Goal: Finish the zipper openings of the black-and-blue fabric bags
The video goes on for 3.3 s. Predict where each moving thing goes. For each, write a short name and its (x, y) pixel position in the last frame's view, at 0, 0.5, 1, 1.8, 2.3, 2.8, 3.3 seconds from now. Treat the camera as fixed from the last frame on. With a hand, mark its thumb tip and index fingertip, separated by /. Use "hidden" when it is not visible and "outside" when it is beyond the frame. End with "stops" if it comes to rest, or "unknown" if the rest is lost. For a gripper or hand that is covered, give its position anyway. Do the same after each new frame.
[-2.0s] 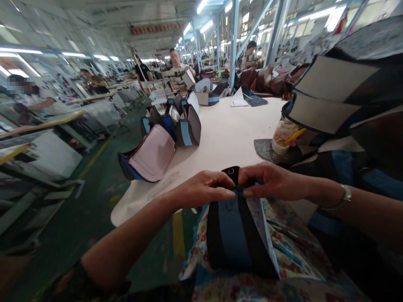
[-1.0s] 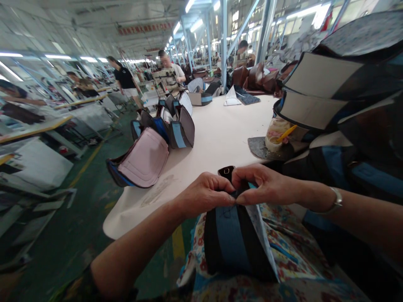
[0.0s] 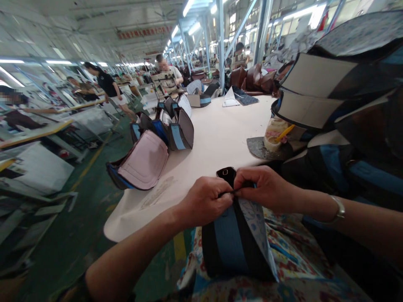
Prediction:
left hand: (230, 197)/(231, 207) (239, 200)/(233, 210) (235, 199)/(228, 211) (232, 193)/(223, 201) (245, 190)/(230, 205) (242, 198)/(229, 208) (237, 200)/(235, 210)
right hand: (239, 194)/(238, 195) (252, 199)/(242, 200) (244, 196)/(248, 200) (236, 199)/(252, 200) (247, 188)/(248, 194) (247, 195)/(252, 200) (248, 196)/(246, 199)

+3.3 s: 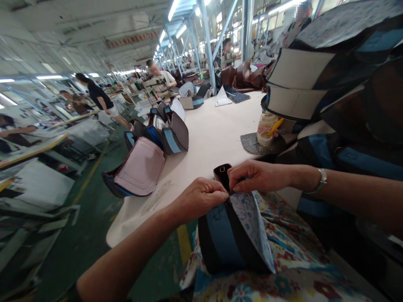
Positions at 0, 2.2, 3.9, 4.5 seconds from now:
black bag with blue and brown stripes: (176, 136) (162, 132) (202, 216) (229, 219)
left hand: (226, 197)/(226, 207) (170, 137)/(166, 126) (226, 209)/(227, 196) (226, 188)/(227, 190)

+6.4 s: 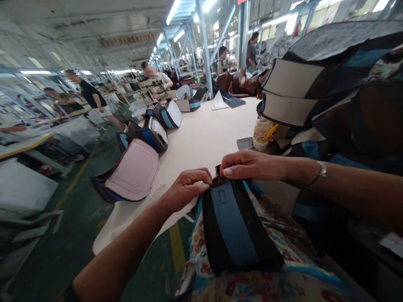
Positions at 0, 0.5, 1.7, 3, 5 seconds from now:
black bag with blue and brown stripes: (236, 225) (223, 239) (227, 237) (227, 234) (222, 233)
left hand: (209, 189)/(210, 194) (223, 207)/(221, 206) (218, 201)/(222, 208) (219, 201)/(216, 211) (222, 199)/(209, 208)
right hand: (226, 185)/(228, 187) (225, 209)/(224, 200) (234, 194)/(231, 198) (223, 195)/(227, 198) (246, 190)/(244, 185)

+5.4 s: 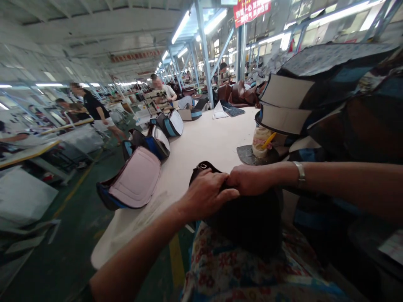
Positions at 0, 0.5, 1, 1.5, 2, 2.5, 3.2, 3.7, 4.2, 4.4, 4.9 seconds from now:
black bag with blue and brown stripes: (242, 214) (226, 232) (228, 245) (243, 248) (242, 240) (241, 239) (222, 231) (231, 230) (241, 228) (232, 248) (223, 247)
left hand: (234, 192)/(228, 182) (219, 186)/(213, 199) (244, 214)/(236, 210) (240, 210)/(237, 213) (237, 204)/(230, 209) (235, 203)/(227, 208) (231, 212)/(234, 211) unknown
right hand: (233, 199)/(240, 197) (249, 213)/(239, 201) (255, 221)/(240, 202) (247, 217)/(246, 209) (240, 204)/(237, 204) (238, 202)/(236, 203) unknown

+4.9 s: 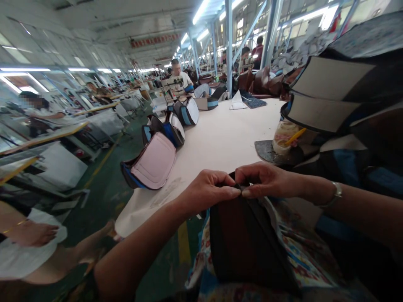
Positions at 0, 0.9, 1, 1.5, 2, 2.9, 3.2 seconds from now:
left hand: (242, 193)/(237, 194) (240, 192)/(236, 199) (237, 191)/(235, 199) (235, 191)/(236, 198) (234, 194)/(226, 205) (242, 190)/(232, 204) (246, 192)/(232, 204)
right hand: (244, 197)/(240, 192) (245, 189)/(243, 193) (246, 188)/(241, 191) (247, 187)/(245, 191) (241, 184)/(239, 189) (249, 201)/(244, 202) (248, 190)/(248, 195)

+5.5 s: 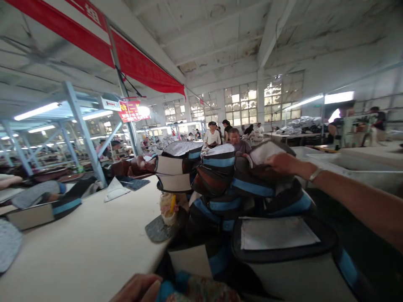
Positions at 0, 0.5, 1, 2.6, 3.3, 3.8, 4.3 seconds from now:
black-and-blue bag with white lining: outside outside outside outside (83, 238) (75, 293) (91, 282)

